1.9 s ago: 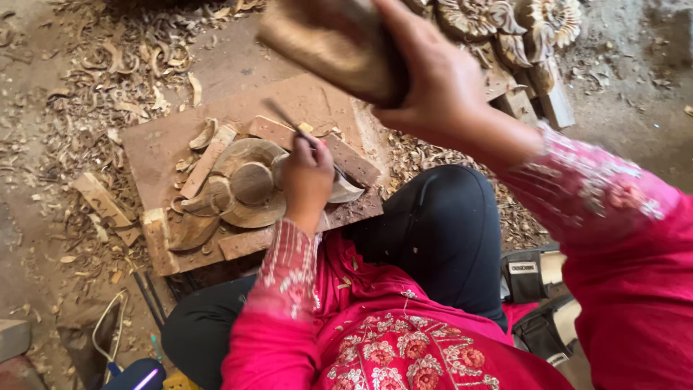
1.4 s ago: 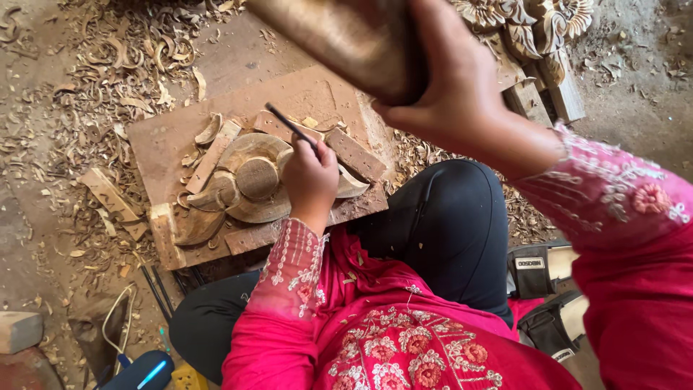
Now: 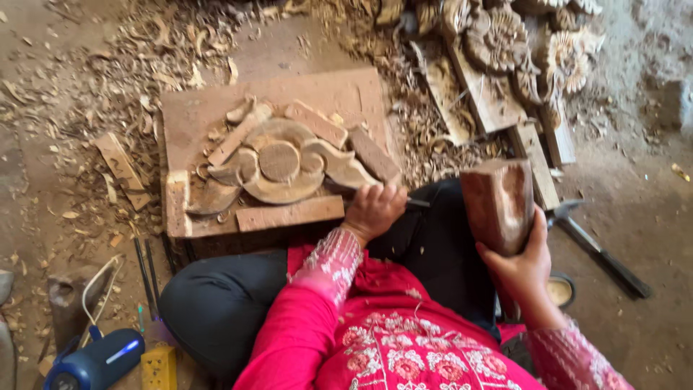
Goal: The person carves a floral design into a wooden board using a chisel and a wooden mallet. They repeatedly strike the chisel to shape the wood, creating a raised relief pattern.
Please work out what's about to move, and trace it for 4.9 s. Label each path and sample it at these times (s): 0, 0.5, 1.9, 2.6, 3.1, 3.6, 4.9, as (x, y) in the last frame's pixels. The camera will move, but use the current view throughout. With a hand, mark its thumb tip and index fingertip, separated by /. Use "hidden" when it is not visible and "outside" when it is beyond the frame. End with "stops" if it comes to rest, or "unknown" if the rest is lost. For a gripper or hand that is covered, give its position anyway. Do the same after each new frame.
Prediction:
metal carving chisel: (381, 195) (381, 177) (411, 230) (442, 177) (435, 177) (434, 172) (420, 180)
wooden block mallet: (501, 217) (495, 219) (500, 228) (514, 223) (566, 195) (603, 185) (498, 201)
left hand: (406, 202)/(402, 189) (400, 177)/(400, 172) (420, 240)/(439, 230) (485, 183)/(471, 178) (473, 178)/(459, 174) (472, 175)/(459, 171) (453, 183)/(442, 182)
right hand: (481, 247)/(537, 206) (473, 249)/(530, 211) (475, 258)/(536, 223) (492, 250)/(548, 213) (523, 227)/(596, 175) (552, 226)/(612, 173) (478, 237)/(554, 177)

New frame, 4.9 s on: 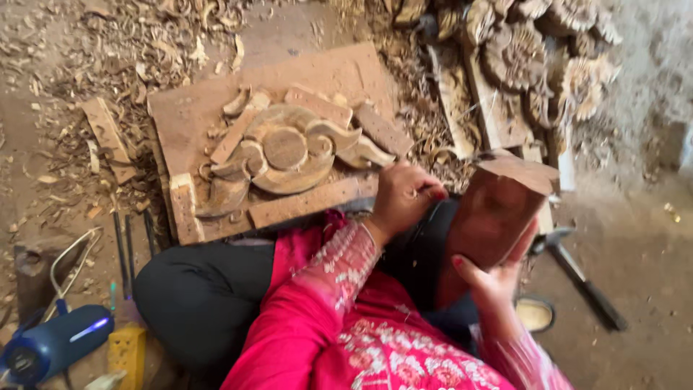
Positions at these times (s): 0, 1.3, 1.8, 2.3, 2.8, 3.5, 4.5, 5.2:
metal carving chisel: (417, 187) (396, 189) (384, 196) (311, 135) (301, 112) (301, 150) (456, 162) (454, 157)
wooden block mallet: (493, 222) (570, 247) (453, 258) (439, 238) (485, 226) (486, 221) (515, 230) (613, 169)
left hand: (449, 196)/(438, 193) (430, 196)/(419, 195) (411, 208)/(401, 201) (316, 117)/(322, 145) (314, 113)/(304, 119) (310, 148)/(302, 145) (498, 166)/(485, 158) (490, 161)/(475, 156)
right hand: (468, 256)/(552, 207) (519, 291)/(518, 249) (424, 291)/(483, 257) (413, 285)/(472, 234) (460, 254)/(516, 214) (464, 252)/(520, 211) (499, 255)/(547, 218) (575, 201)/(623, 141)

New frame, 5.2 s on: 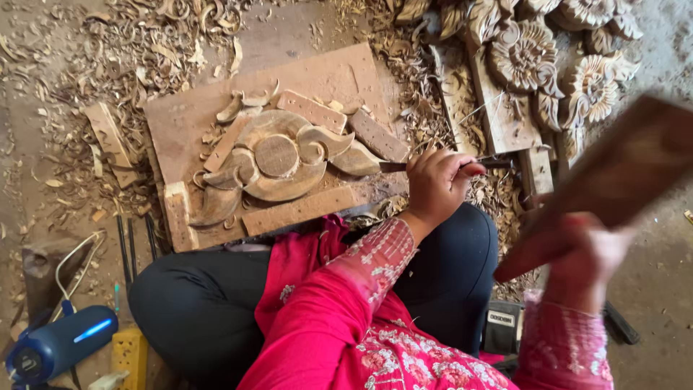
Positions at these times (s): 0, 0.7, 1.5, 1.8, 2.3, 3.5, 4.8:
metal carving chisel: (446, 165) (440, 171) (428, 179) (423, 183) (416, 186) (402, 191) (379, 191)
wooden block mallet: (606, 184) (564, 206) (559, 211) (521, 223) (587, 271) (570, 260) (519, 259)
left hand: (482, 170)/(469, 164) (473, 176)/(459, 170) (463, 183)/(450, 182) (458, 193)/(446, 189) (448, 198)/(437, 197) (433, 209)/(422, 205) (405, 186)/(389, 194)
right hand: (563, 218)/(620, 153) (576, 236)/(604, 195) (538, 250)/(579, 197) (515, 258)/(524, 222) (541, 286)/(561, 236) (519, 288)/(546, 246) (445, 301)/(472, 244)

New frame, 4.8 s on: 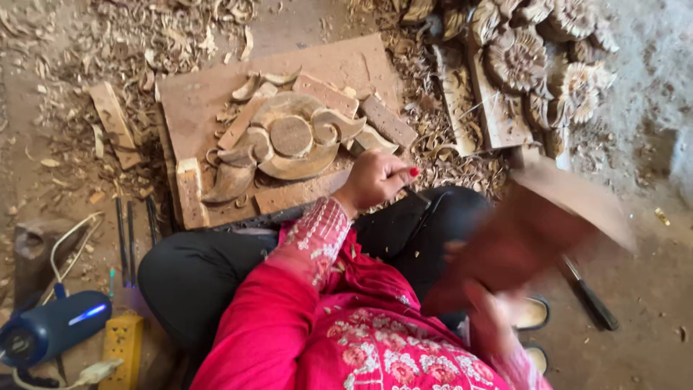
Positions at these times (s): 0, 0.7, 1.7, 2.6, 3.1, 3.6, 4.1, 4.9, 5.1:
metal carving chisel: (391, 175) (370, 181) (331, 108) (322, 126) (336, 146) (361, 187) (384, 226) (430, 161) (423, 162)
wooden block mallet: (527, 238) (415, 245) (485, 216) (485, 212) (479, 209) (309, 166) (463, 157) (509, 212) (511, 210)
left hand: (417, 171)/(400, 180) (392, 191)/(373, 193) (346, 118)/(352, 114) (336, 126)/(327, 122) (347, 141)/(339, 137) (357, 172)/(355, 167) (391, 223)/(394, 221) (466, 178)/(462, 167) (462, 174)/(452, 172)
right hand: (458, 278)/(480, 227) (393, 278)/(438, 232) (462, 248)/(517, 208) (465, 244)/(520, 205) (458, 243)/(513, 193) (363, 230)/(301, 138) (458, 218)/(495, 137) (485, 239)/(545, 200) (486, 239)/(546, 200)

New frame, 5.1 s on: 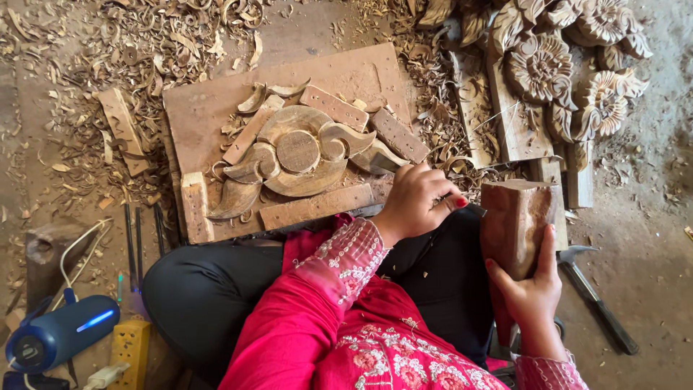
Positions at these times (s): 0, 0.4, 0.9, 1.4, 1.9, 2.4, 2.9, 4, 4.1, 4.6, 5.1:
metal carving chisel: (427, 187) (415, 187) (405, 181) (409, 186) (411, 185) (417, 183) (422, 179) (413, 194) (411, 196) (413, 208) (403, 199)
wooden block mallet: (518, 236) (586, 264) (482, 230) (578, 268) (520, 239) (571, 250) (590, 262) (551, 233) (563, 242) (573, 275) (509, 271)
left hand: (467, 203)/(457, 199) (453, 202)/(440, 206) (439, 195)/(429, 197) (434, 196)/(424, 197) (440, 206)/(429, 200) (451, 204)/(437, 199) (454, 193)/(442, 193) (442, 220)/(430, 211) (440, 216)/(430, 211) (438, 231)/(423, 227) (430, 218)/(417, 212)
right hand: (491, 264)/(555, 227) (511, 284)/(589, 235) (506, 298)/(560, 232) (448, 277)/(515, 229) (486, 279)/(574, 228) (522, 290)/(624, 256) (492, 270)/(528, 229) (511, 282)/(607, 232) (493, 286)/(592, 234) (499, 314)/(572, 264) (443, 290)/(515, 246)

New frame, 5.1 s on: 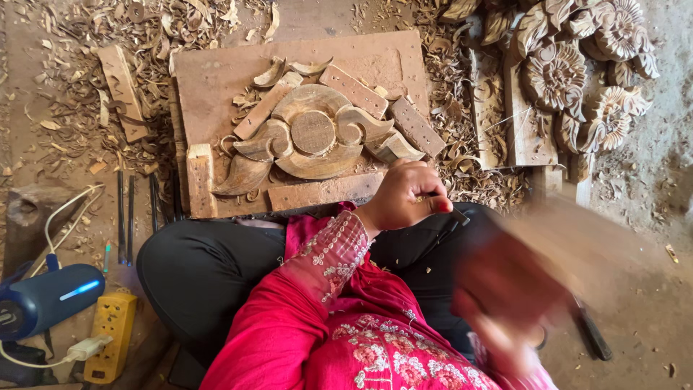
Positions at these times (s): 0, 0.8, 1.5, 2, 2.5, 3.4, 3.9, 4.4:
metal carving chisel: (424, 188) (398, 179) (382, 156) (348, 109) (367, 138) (335, 122) (385, 123) (336, 84)
wooden block mallet: (531, 271) (462, 248) (496, 227) (498, 223) (493, 219) (492, 161) (579, 123) (507, 114)
left hand: (453, 210)/(437, 203) (419, 206)/(408, 198) (408, 167)/(417, 159) (365, 115)/(363, 114) (374, 130)/(380, 128) (357, 127)/(353, 122) (391, 122)/(383, 119) (360, 98)/(357, 98)
right hand: (460, 283)/(540, 246) (421, 289)/(486, 250) (468, 255)/(532, 221) (470, 251)/(531, 214) (468, 250)/(527, 208) (469, 210)/(539, 132) (511, 219)/(668, 108) (483, 183)/(560, 76)

